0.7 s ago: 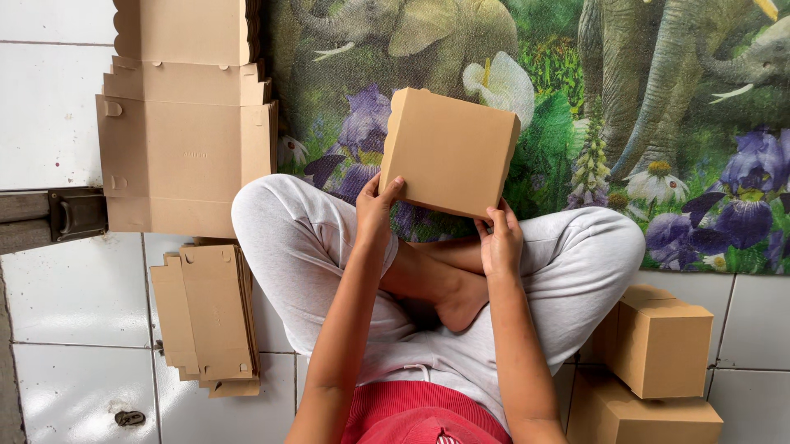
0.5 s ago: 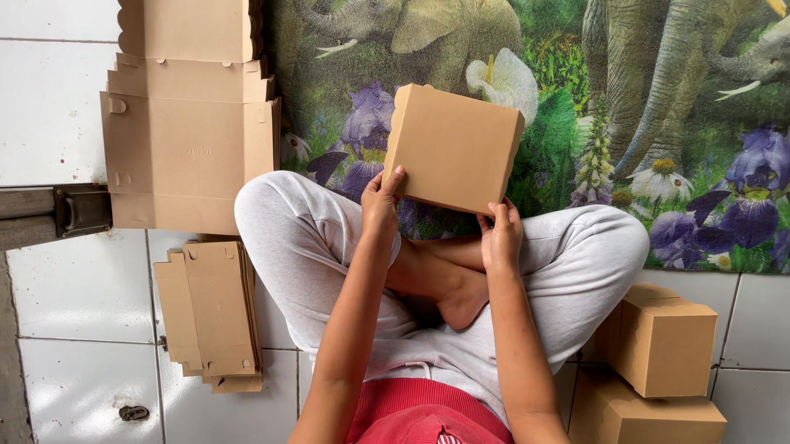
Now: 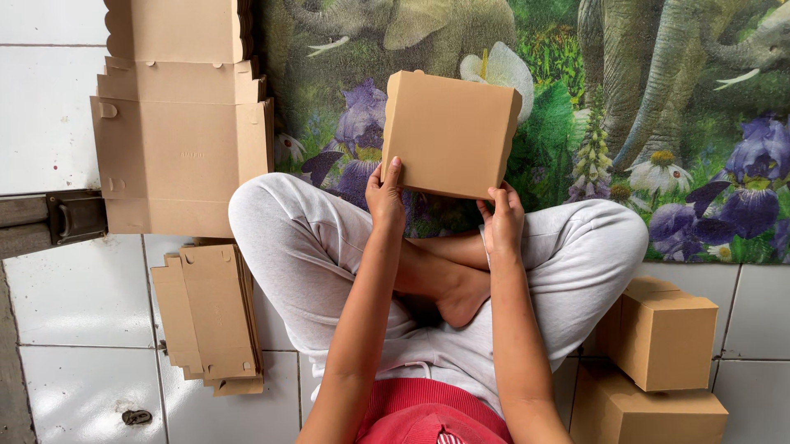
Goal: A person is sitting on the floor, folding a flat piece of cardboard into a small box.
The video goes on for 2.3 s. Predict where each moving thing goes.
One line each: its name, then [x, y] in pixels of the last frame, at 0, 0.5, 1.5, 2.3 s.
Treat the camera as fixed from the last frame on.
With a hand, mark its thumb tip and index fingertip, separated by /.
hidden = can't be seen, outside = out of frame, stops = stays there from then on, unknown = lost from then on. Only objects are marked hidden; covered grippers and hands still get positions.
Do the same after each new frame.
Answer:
left hand: [398, 158]/[386, 162] [395, 157]/[387, 162] [425, 78]/[424, 64] [405, 103]/[393, 77]
right hand: [488, 187]/[495, 177] [498, 175]/[498, 168] [451, 97]/[459, 69] [491, 102]/[513, 74]

